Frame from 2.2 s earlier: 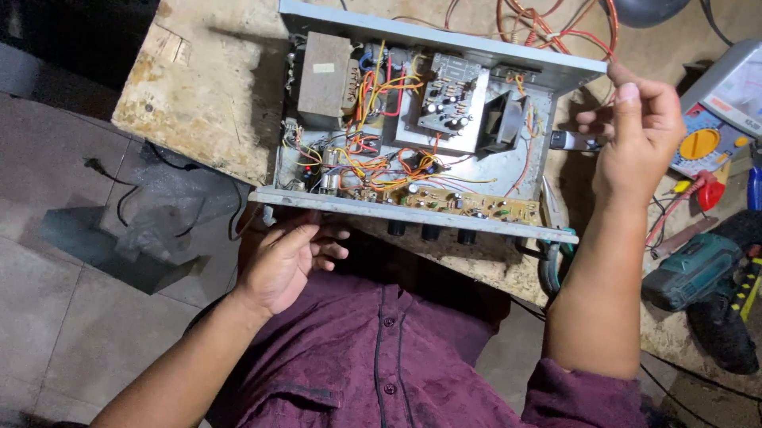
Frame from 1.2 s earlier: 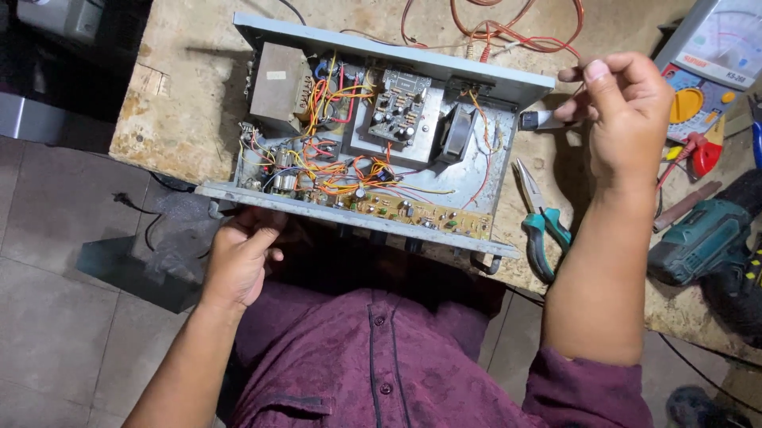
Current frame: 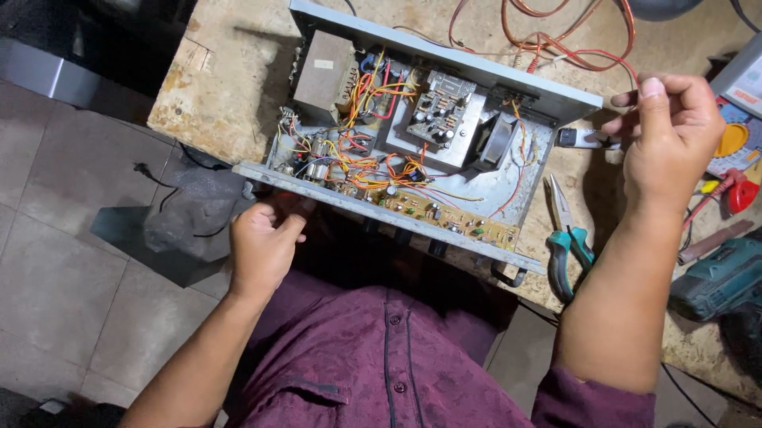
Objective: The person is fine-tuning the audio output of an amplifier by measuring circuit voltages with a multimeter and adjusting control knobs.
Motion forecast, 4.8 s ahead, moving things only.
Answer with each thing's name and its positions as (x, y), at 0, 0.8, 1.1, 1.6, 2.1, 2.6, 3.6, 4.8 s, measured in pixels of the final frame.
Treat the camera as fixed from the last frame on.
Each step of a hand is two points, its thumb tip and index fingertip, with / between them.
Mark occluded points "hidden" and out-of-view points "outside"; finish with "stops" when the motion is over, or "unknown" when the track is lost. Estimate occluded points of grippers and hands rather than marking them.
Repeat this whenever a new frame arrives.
left hand: (311, 202)/(301, 224) (300, 217)/(309, 220) (302, 214)/(306, 205) (304, 205)/(314, 205) (300, 211)/(309, 202) (303, 205)/(312, 203) (309, 206)/(290, 232) (307, 205)/(298, 234)

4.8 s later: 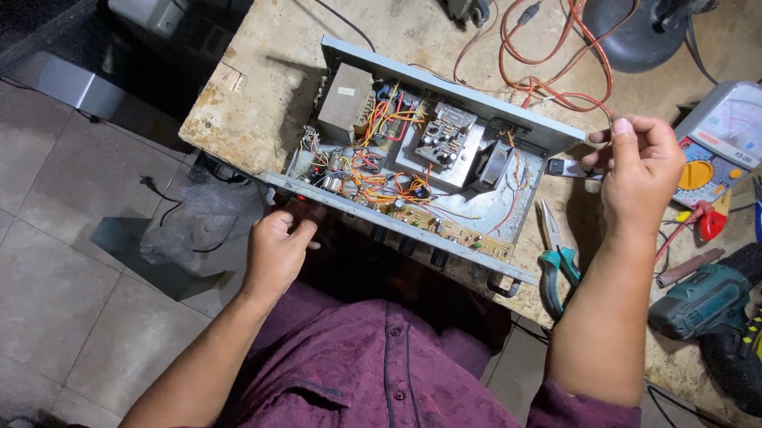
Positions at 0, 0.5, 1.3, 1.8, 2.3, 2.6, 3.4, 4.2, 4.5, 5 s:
left hand: (321, 213)/(311, 240) (322, 214)/(312, 238) (322, 215)/(314, 237) (322, 214)/(314, 236) (322, 216)/(315, 232) (318, 219)/(318, 228) (319, 219)/(305, 242) (317, 217)/(323, 222) (320, 217)/(318, 230) (322, 217)/(295, 245)

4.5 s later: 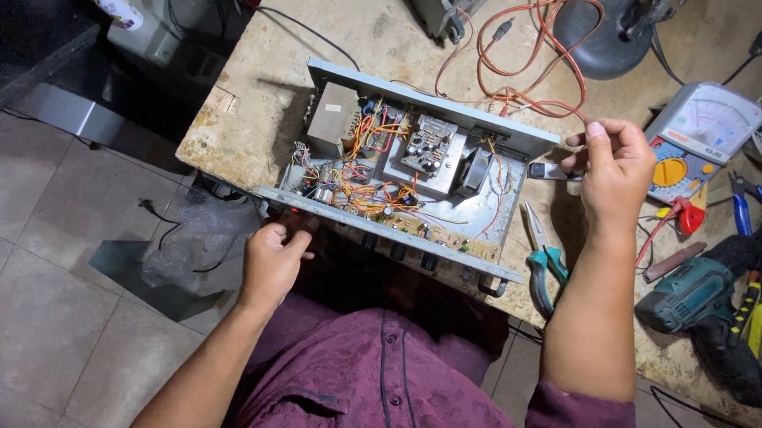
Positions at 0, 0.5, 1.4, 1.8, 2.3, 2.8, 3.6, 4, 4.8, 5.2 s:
red audio test cable: (557, 105) (558, 104) (557, 105) (559, 104) (571, 104) (586, 100) (684, 30) (601, 118) (571, 160) (592, 153)
teal-handled needle-nose pliers: (543, 256) (543, 256) (543, 256) (543, 256) (543, 256) (543, 256) (543, 256) (539, 253) (562, 251) (605, 240)
left hand: (312, 227)/(311, 240) (314, 227)/(288, 255) (310, 229)/(308, 232) (312, 230)/(310, 225) (311, 233)/(308, 232) stops
right hand: (594, 126)/(588, 130) (594, 126)/(588, 130) (593, 125)/(589, 127) (597, 125)/(592, 131) (613, 121)/(628, 116) (629, 120)/(653, 106) (735, 102)/(719, 109) (542, 224)/(542, 215) (557, 236)/(565, 234) (589, 229)/(587, 231)

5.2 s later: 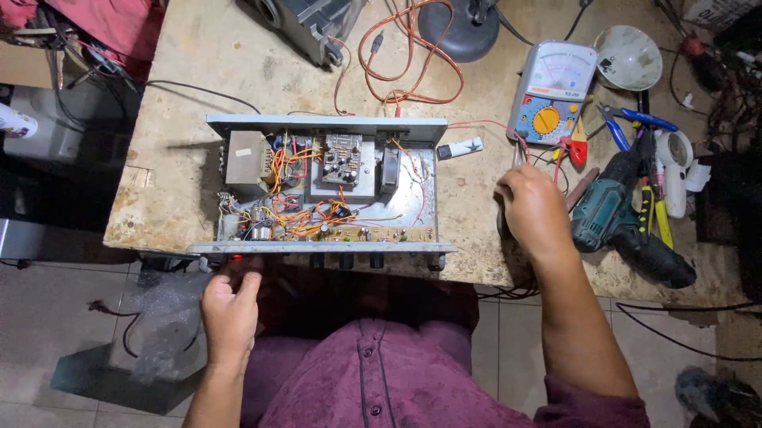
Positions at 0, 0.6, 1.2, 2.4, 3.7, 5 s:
red audio test cable: (479, 122) (474, 80) outside (427, 54) stops
left hand: (254, 268)/(257, 272) (255, 266)/(255, 281) (258, 270)/(255, 267) (257, 263)/(264, 273) (258, 263)/(250, 300) (259, 262)/(258, 286)
right hand: (499, 185)/(499, 187) (483, 121)/(480, 119) (484, 73)/(482, 70) (464, 86)/(462, 91) stops

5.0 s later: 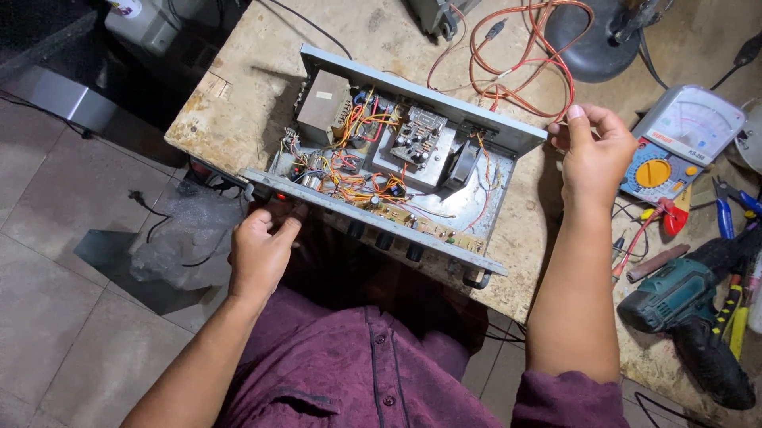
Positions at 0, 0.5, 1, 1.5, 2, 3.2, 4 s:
red audio test cable: (555, 61) (562, 64) (569, 65) (552, 53) (549, 54) (557, 109) (579, 72)
left hand: (300, 212)/(290, 235) (299, 211)/(302, 219) (292, 219)/(289, 236) (301, 221)/(292, 229) (297, 217)/(301, 228) (288, 217)/(283, 238) (298, 216)/(299, 229)

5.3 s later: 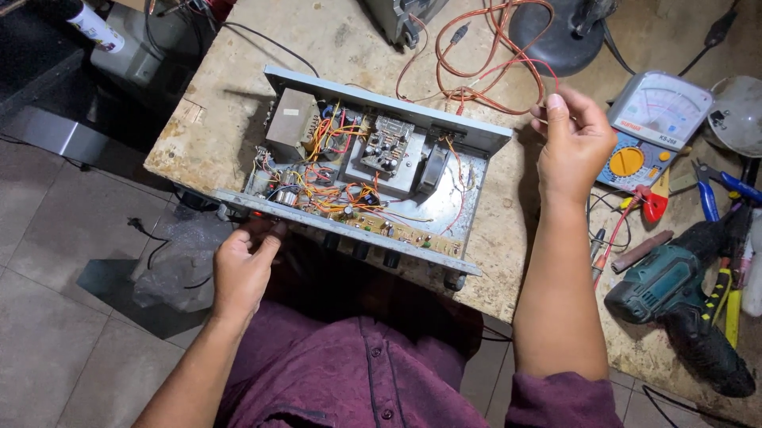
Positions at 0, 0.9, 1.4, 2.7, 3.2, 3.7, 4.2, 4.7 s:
right hand: (556, 98)/(559, 89) (551, 99)/(556, 89) (561, 99)/(585, 80) (544, 98)/(552, 88) (540, 101)/(546, 94) (537, 102)/(535, 97) stops

